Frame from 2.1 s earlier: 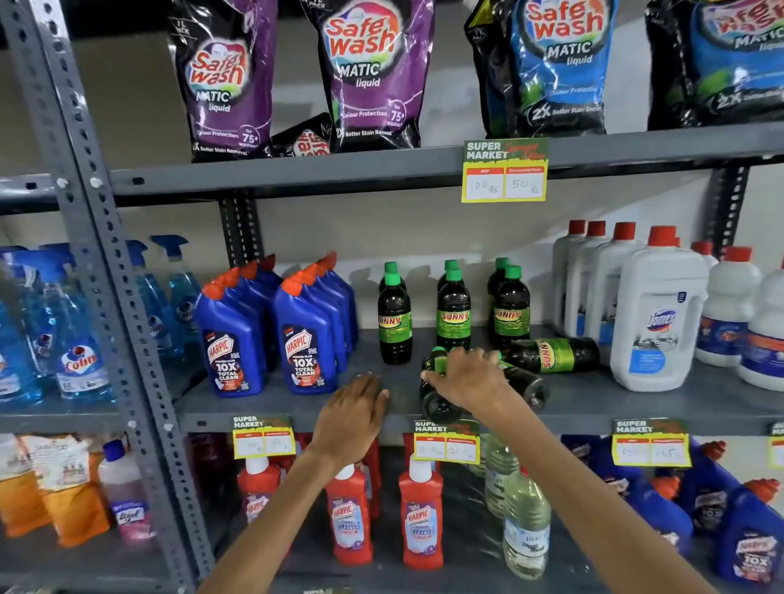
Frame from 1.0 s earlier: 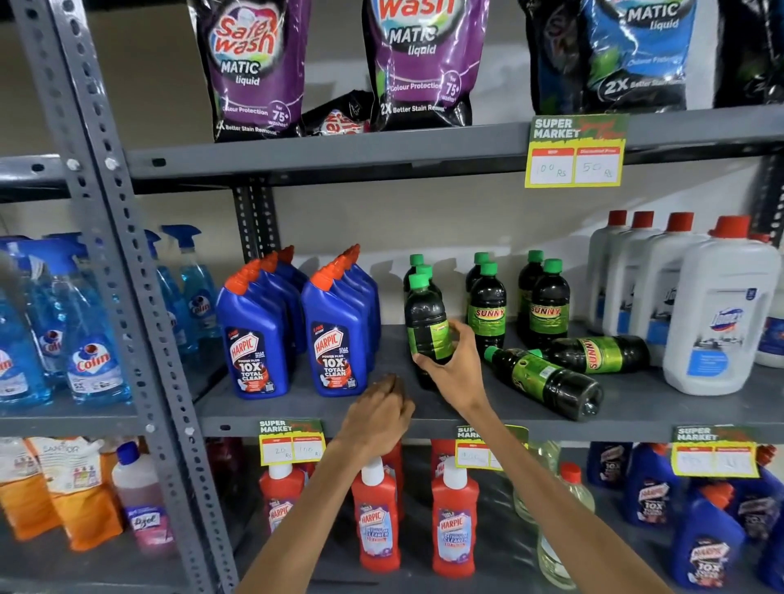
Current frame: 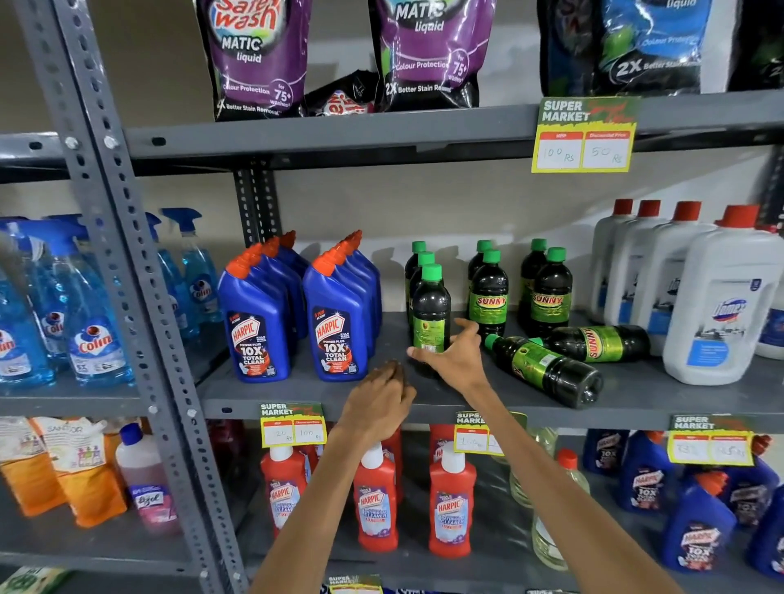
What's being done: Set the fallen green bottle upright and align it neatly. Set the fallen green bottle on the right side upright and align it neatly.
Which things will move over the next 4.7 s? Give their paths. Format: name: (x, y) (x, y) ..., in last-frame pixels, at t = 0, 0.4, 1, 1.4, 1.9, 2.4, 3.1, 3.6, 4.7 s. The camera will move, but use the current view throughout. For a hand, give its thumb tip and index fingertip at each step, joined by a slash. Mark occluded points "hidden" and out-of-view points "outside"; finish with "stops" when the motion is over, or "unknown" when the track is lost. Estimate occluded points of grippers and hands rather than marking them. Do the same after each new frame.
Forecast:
dark green Sunny bottle: (548, 371) (548, 371) (548, 371) (548, 371) (548, 371) (548, 371) (530, 361) (514, 327) (497, 326)
right hand: (408, 352)/(454, 324) (407, 355)/(447, 330) (416, 361)/(444, 337) (415, 362)/(437, 338) (416, 363)/(429, 340) (422, 374)/(455, 333) (518, 386)/(548, 362) (507, 336)/(522, 320) (498, 365)/(512, 340)

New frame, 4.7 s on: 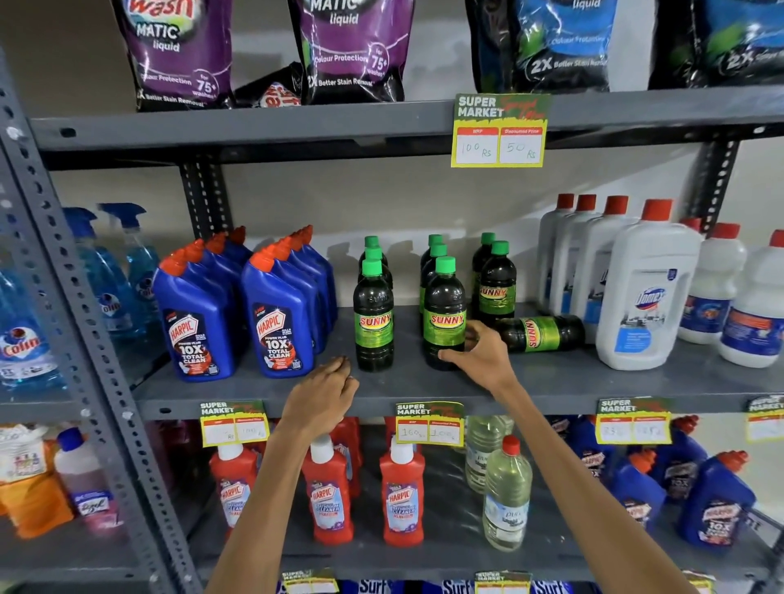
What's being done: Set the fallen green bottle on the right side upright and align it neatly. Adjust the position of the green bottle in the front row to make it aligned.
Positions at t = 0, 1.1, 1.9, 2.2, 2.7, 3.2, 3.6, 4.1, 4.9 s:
dark green Sunny bottle: (535, 333) (535, 333) (521, 336) (524, 333) (514, 313) (509, 313) (512, 314) (512, 313) (518, 315)
left hand: (350, 376)/(350, 362) (354, 376)/(350, 360) (355, 375)/(352, 357) (355, 375)/(351, 356) (353, 376)/(350, 357) (355, 376)/(351, 356) (355, 375)/(352, 356) (400, 383)/(397, 344) (473, 362)/(454, 333)
right hand: (439, 357)/(455, 332) (439, 365)/(450, 339) (553, 341)/(544, 326) (556, 349)/(552, 336) (492, 339)/(530, 319) (495, 351)/(523, 326) (498, 353)/(524, 327) (501, 359)/(524, 323) (507, 361)/(516, 332)

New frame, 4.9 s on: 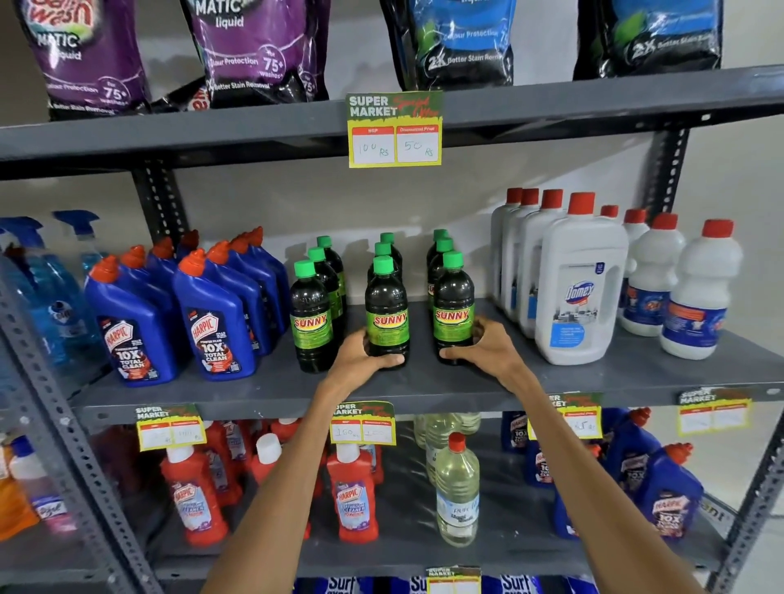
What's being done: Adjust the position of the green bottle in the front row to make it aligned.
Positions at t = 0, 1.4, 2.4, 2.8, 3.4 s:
left hand: (406, 361)/(390, 332) (401, 364)/(365, 325) (323, 372)/(314, 343) stops
right hand: (441, 359)/(453, 329) (436, 353)/(473, 316) (371, 360)/(396, 336) stops

